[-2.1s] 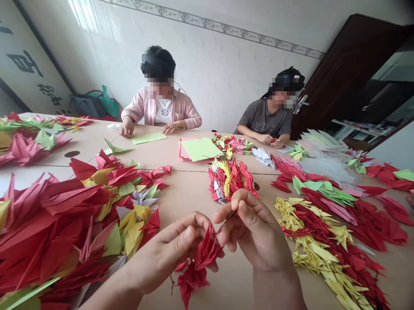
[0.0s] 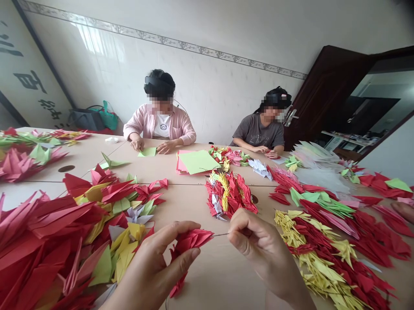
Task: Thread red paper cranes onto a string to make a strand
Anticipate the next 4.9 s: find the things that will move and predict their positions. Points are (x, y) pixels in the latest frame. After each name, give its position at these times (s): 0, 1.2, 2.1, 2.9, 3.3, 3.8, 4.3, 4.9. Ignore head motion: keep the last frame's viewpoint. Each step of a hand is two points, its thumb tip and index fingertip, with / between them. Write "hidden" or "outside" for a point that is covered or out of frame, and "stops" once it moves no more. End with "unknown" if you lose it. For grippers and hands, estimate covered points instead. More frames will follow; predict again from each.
strand of red paper cranes on a string: (186, 250) (182, 260) (188, 289) (182, 304) (166, 267) (172, 272) (177, 259) (179, 261)
left hand: (200, 247)/(200, 232) (199, 249)/(197, 237) (207, 255)/(212, 258) (208, 254)/(217, 270) (180, 225)/(189, 234) (184, 229)/(196, 237) (169, 225)/(202, 238) (181, 222)/(199, 240)
right hand: (226, 231)/(234, 246) (217, 246)/(216, 257) (263, 212)/(259, 216) (211, 251)/(209, 245) outside outside outside outside

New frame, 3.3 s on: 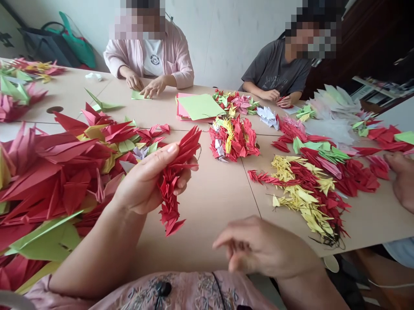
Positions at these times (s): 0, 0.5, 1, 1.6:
strand of red paper cranes on a string: (173, 179) (180, 184) (183, 178) (185, 180)
left hand: (184, 145)/(194, 157) (189, 151)/(202, 158) (173, 153)/(208, 161) (184, 149)/(204, 163)
right hand: (229, 272)/(214, 256) (207, 295)/(198, 292) (221, 289)/(217, 299) (256, 285)/(249, 292)

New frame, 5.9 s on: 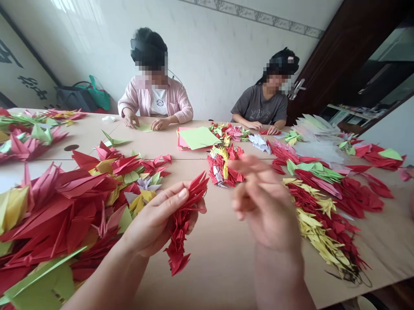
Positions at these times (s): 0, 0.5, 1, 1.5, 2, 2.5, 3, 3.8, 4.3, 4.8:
strand of red paper cranes on a string: (182, 220) (185, 216) (195, 211) (192, 220) (200, 227) (208, 215) (203, 218) (203, 220) (195, 202) (206, 200)
left hand: (190, 190)/(201, 195) (195, 190)/(201, 187) (206, 201)/(208, 197) (193, 199)/(206, 186) (199, 214)/(214, 188) (211, 225)/(220, 203) (204, 211)/(210, 226) (205, 212)/(213, 217) (206, 202)/(208, 198) (212, 211)/(211, 186)

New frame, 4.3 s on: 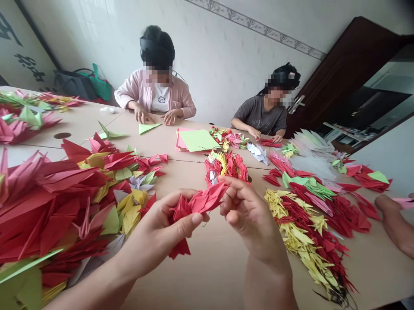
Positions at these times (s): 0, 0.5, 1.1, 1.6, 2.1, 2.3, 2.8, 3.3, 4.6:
strand of red paper cranes on a string: (191, 211) (203, 210) (208, 222) (203, 220) (202, 225) (199, 221) (187, 226) (184, 227) (211, 210)
left hand: (203, 212)/(205, 207) (208, 222)/(209, 194) (207, 230)/(218, 191) (206, 231)/(218, 216) (206, 227)/(196, 245) (206, 224)/(196, 243) (206, 226)/(202, 239) (183, 192)/(199, 183) (197, 213)/(198, 210)
right hand: (226, 213)/(219, 183) (210, 213)/(207, 210) (206, 231)/(202, 216) (206, 227)/(210, 216) (239, 205)/(233, 199) (247, 198)/(241, 192) (203, 220)/(203, 218) (194, 226)/(197, 215) (219, 204)/(224, 195)

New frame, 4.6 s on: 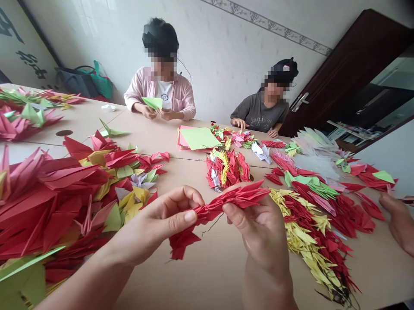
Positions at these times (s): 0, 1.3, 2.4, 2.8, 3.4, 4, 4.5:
strand of red paper cranes on a string: (213, 209) (222, 199) (220, 201) (220, 204) (217, 208) (213, 210) (225, 204)
left hand: (200, 212)/(200, 209) (204, 209)/(199, 208) (205, 217)/(200, 210) (209, 224)/(204, 215) (204, 219)/(202, 217) (209, 224)/(202, 210) (213, 227)/(213, 201)
right hand: (222, 203)/(228, 194) (223, 199)/(228, 194) (224, 198)/(227, 193) (228, 199)/(231, 194) (222, 208)/(227, 199) (212, 213)/(220, 202) (224, 200)/(232, 197)

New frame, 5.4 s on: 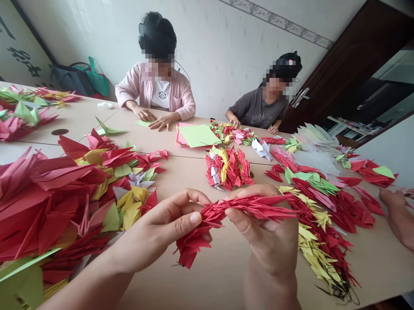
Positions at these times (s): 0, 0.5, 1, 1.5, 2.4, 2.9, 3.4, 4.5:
strand of red paper cranes on a string: (223, 211) (223, 210) (217, 211) (208, 209) (202, 215) (203, 222) (205, 229) (238, 210)
left hand: (202, 213)/(208, 210) (210, 225)/(211, 218) (210, 223)/(214, 226) (209, 216)/(208, 231) (209, 217)/(209, 231) (210, 233)/(208, 185) (210, 239)/(195, 171) (205, 221)/(208, 224)
right hand: (224, 209)/(236, 199) (219, 210)/(230, 202) (230, 206)/(223, 213) (236, 206)/(220, 206) (219, 215)/(216, 198) (198, 221)/(204, 230) (185, 265)/(184, 218) (232, 208)/(244, 226)

